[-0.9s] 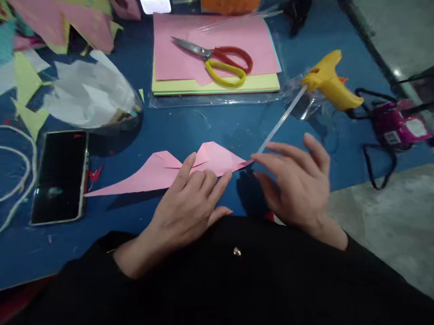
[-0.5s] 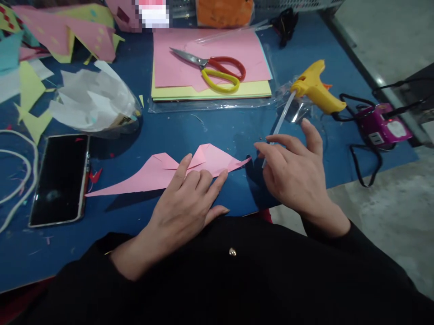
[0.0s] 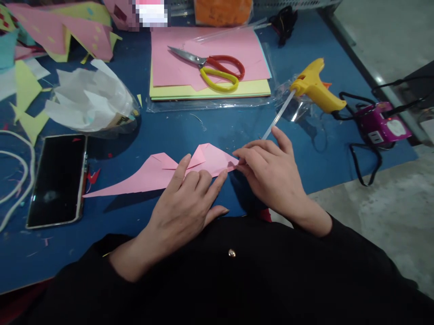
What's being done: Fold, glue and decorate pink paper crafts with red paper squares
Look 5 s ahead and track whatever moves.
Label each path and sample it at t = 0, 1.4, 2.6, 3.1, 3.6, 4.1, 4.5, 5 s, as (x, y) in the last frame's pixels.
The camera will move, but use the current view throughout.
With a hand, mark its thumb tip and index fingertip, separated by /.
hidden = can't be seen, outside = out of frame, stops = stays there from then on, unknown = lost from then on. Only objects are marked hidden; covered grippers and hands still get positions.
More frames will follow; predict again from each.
pink folded paper glasses: (178, 170) (183, 174) (191, 174) (189, 175) (186, 177) stops
left hand: (224, 205)/(224, 170) (218, 206)/(208, 176) (194, 178)/(191, 184) (194, 178)/(188, 185) (184, 182)/(181, 183) (170, 184)/(169, 189) (170, 182)/(164, 190) (144, 184)/(139, 194)
right hand: (241, 160)/(235, 157) (226, 201)/(220, 174) (218, 206)/(208, 178) (207, 205)/(200, 180) (200, 213)/(193, 185) (195, 216)/(182, 185) (192, 215)/(178, 185) (190, 215)/(179, 185)

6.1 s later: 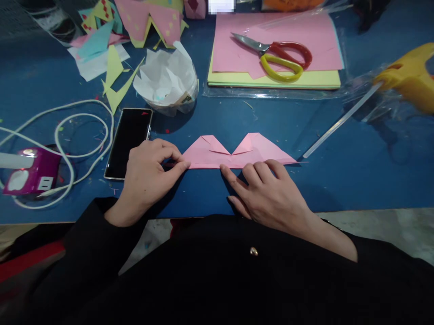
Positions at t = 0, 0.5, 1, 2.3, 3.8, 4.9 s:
pink folded paper glasses: (229, 161) (229, 160) (229, 161) (230, 159) (229, 152) (233, 159)
left hand: (187, 160)/(182, 168) (174, 162)/(169, 171) (173, 178)/(179, 161) (230, 201)/(234, 170) (263, 206)/(271, 162) (221, 172)/(228, 167)
right hand: (229, 195)/(223, 165) (229, 195)/(223, 165) (230, 195)/(223, 166) (240, 194)/(243, 164) (290, 171)/(284, 159) (268, 168)/(260, 167)

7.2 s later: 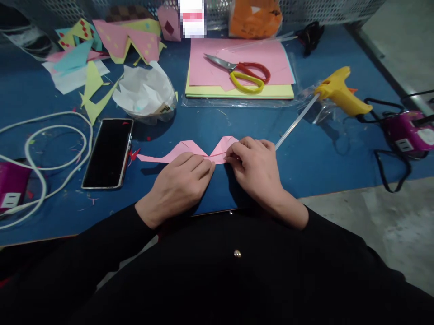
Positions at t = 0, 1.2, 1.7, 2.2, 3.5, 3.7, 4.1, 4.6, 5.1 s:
left hand: (209, 173)/(212, 169) (223, 179)/(227, 159) (223, 180)/(227, 158) (223, 180)/(230, 159) (227, 184)/(233, 158) (227, 184)/(233, 158) (228, 183)/(233, 157) (222, 188)/(220, 162) (194, 159)/(191, 165)
right hand: (232, 155)/(228, 159) (268, 149)/(263, 147) (242, 153)/(244, 159) (244, 153)/(242, 153) (267, 145)/(261, 137) (266, 152)/(260, 144) (234, 185)/(241, 158) (219, 197)/(224, 160) (210, 199)/(208, 163)

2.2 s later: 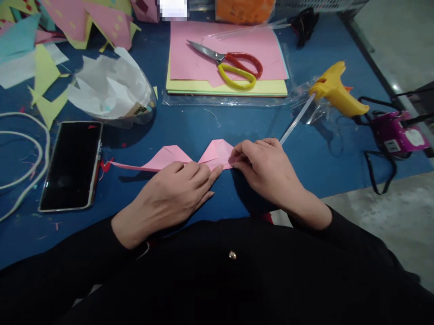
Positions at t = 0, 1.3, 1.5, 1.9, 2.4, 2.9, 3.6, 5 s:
left hand: (213, 192)/(221, 168) (218, 195)/(224, 167) (218, 195)/(224, 166) (219, 195)/(224, 166) (213, 201)/(209, 171) (180, 170)/(177, 176) (160, 172)/(153, 180) (185, 215)/(179, 187)
right hand: (235, 160)/(234, 159) (260, 151)/(254, 142) (260, 163)/(253, 154) (226, 197)/(232, 166) (210, 212)/(214, 169) (200, 214)/(196, 174) (194, 216)/(188, 171) (189, 218)/(177, 172)

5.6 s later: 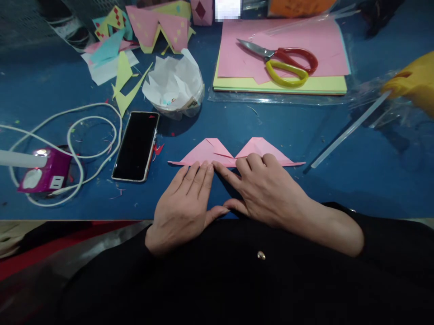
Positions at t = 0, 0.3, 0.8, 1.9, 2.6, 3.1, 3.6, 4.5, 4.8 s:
left hand: (228, 205)/(213, 169) (203, 196)/(188, 165) (201, 178)/(214, 169) (224, 159)/(223, 162) (224, 152)/(221, 151) (227, 170)/(233, 160) (235, 180)/(240, 162) (238, 181)/(250, 158) (239, 180)/(254, 158)
right hand: (222, 203)/(216, 161) (221, 205)/(217, 161) (261, 178)/(250, 164) (241, 158)/(239, 161) (243, 155)/(241, 159) (249, 155)/(244, 157) (262, 155)/(255, 153) (280, 155)/(271, 154) (289, 153)/(283, 155)

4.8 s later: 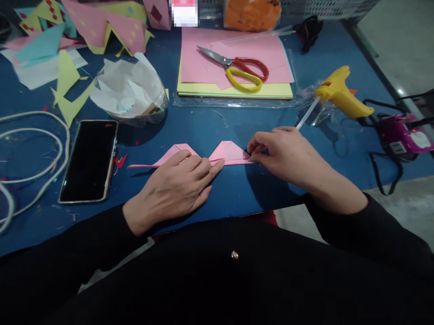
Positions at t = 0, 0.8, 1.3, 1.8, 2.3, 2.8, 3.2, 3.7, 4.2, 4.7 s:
pink folded paper glasses: (209, 160) (208, 160) (207, 162) (207, 162) (207, 161) (205, 164) (203, 164) (204, 165) (202, 166) (204, 163)
left hand: (212, 185)/(224, 161) (213, 183)/(217, 166) (208, 188)/(213, 166) (206, 187)/(213, 165) (205, 186)/(213, 164) (204, 192)/(204, 172) (201, 196)/(200, 171) (192, 199)/(180, 171) (178, 197)/(168, 167) (206, 197)/(203, 171)
right hand: (254, 153)/(250, 155) (225, 182)/(223, 165) (212, 198)/(217, 165) (231, 192)/(240, 162) (236, 193)/(257, 160) (213, 195)/(203, 170) (206, 196)/(197, 171) (209, 193)/(198, 168) (207, 194)/(197, 170) (241, 185)/(241, 159)

